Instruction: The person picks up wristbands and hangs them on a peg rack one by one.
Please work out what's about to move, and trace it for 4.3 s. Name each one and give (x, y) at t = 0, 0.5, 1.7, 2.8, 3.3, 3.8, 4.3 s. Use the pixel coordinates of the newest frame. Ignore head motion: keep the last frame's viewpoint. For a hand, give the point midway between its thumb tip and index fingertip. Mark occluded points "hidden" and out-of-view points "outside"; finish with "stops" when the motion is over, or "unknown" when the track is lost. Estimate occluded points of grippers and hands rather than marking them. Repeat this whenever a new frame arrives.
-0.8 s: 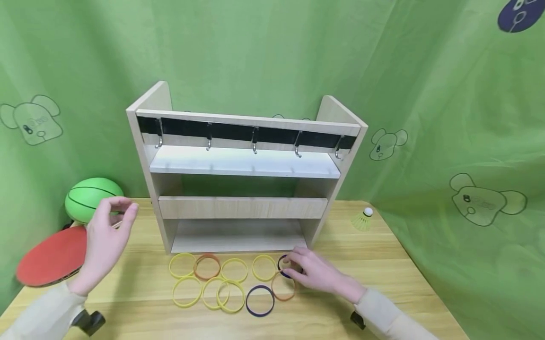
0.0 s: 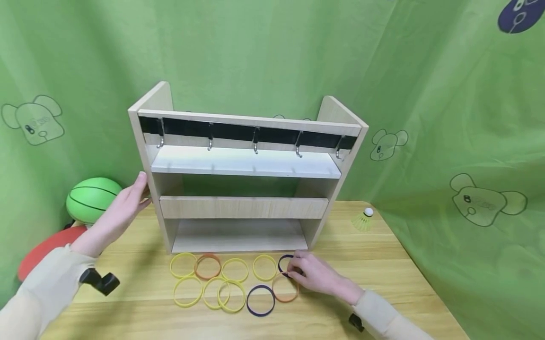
orange wristband: (285, 288) (285, 286) (250, 217) (168, 158) (170, 159) (164, 163) (164, 163)
right hand: (302, 272) (301, 270) (266, 205) (184, 142) (185, 140) (199, 156) (268, 221)

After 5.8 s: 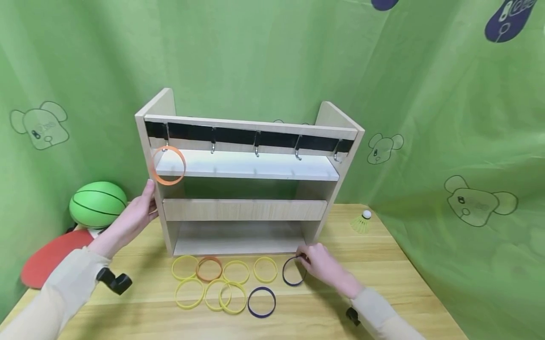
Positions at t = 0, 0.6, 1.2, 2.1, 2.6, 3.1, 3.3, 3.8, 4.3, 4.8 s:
blue wristband: (295, 271) (276, 250) (249, 189) (217, 164) (213, 164) stops
right hand: (310, 257) (292, 234) (266, 173) (233, 150) (254, 178) (283, 245) (287, 254) (289, 261) (287, 262) (286, 257)

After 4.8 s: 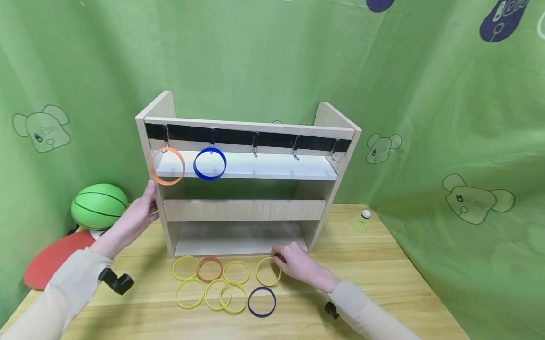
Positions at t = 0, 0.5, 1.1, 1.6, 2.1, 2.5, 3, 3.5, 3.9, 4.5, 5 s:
yellow wristband: (269, 271) (270, 259) (267, 217) (260, 176) (257, 168) stops
blue wristband: (262, 302) (262, 302) (262, 302) (262, 302) (262, 302) (262, 302) (262, 302) (262, 302) (262, 302) (263, 300) (269, 286)
right hand: (286, 257) (285, 244) (283, 203) (278, 160) (274, 154) (280, 161) (282, 231) (281, 275) (279, 287) (280, 284) (284, 271)

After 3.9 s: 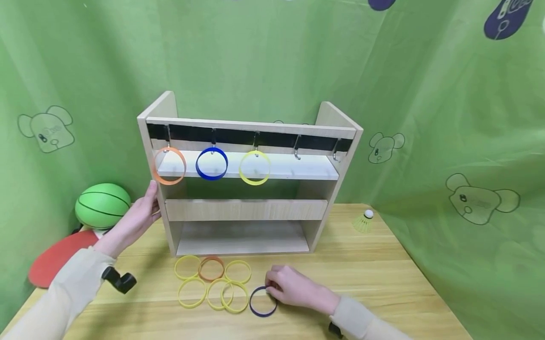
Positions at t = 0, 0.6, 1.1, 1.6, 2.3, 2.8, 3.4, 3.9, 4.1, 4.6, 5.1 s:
blue wristband: (263, 301) (265, 300) (271, 286) (281, 247) (291, 186) (295, 167) stops
right hand: (281, 287) (281, 284) (286, 271) (296, 234) (311, 175) (316, 155) (320, 167) (279, 237) (271, 263) (261, 288) (258, 288)

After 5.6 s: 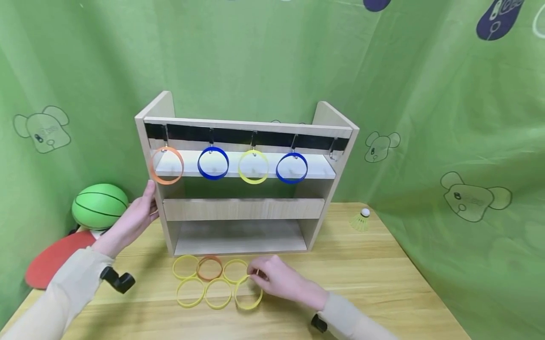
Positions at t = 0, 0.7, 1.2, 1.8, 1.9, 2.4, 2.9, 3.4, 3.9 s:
yellow wristband: (249, 292) (299, 223) (330, 178) (329, 174) stops
right hand: (264, 274) (316, 211) (352, 165) (356, 160) (359, 159) (314, 205) (264, 260) (260, 262) (261, 257)

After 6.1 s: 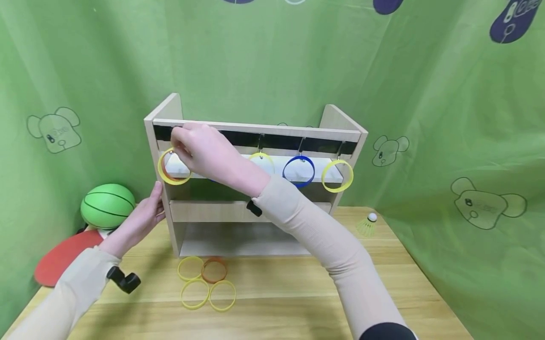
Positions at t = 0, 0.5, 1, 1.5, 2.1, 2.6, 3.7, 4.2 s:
yellow wristband: (223, 296) (223, 296) (223, 296) (222, 295) (224, 297) (231, 272) (221, 164) (219, 167)
right hand: (193, 147) (209, 178) (234, 256) (245, 281) (245, 280) (245, 256) (240, 149) (241, 153)

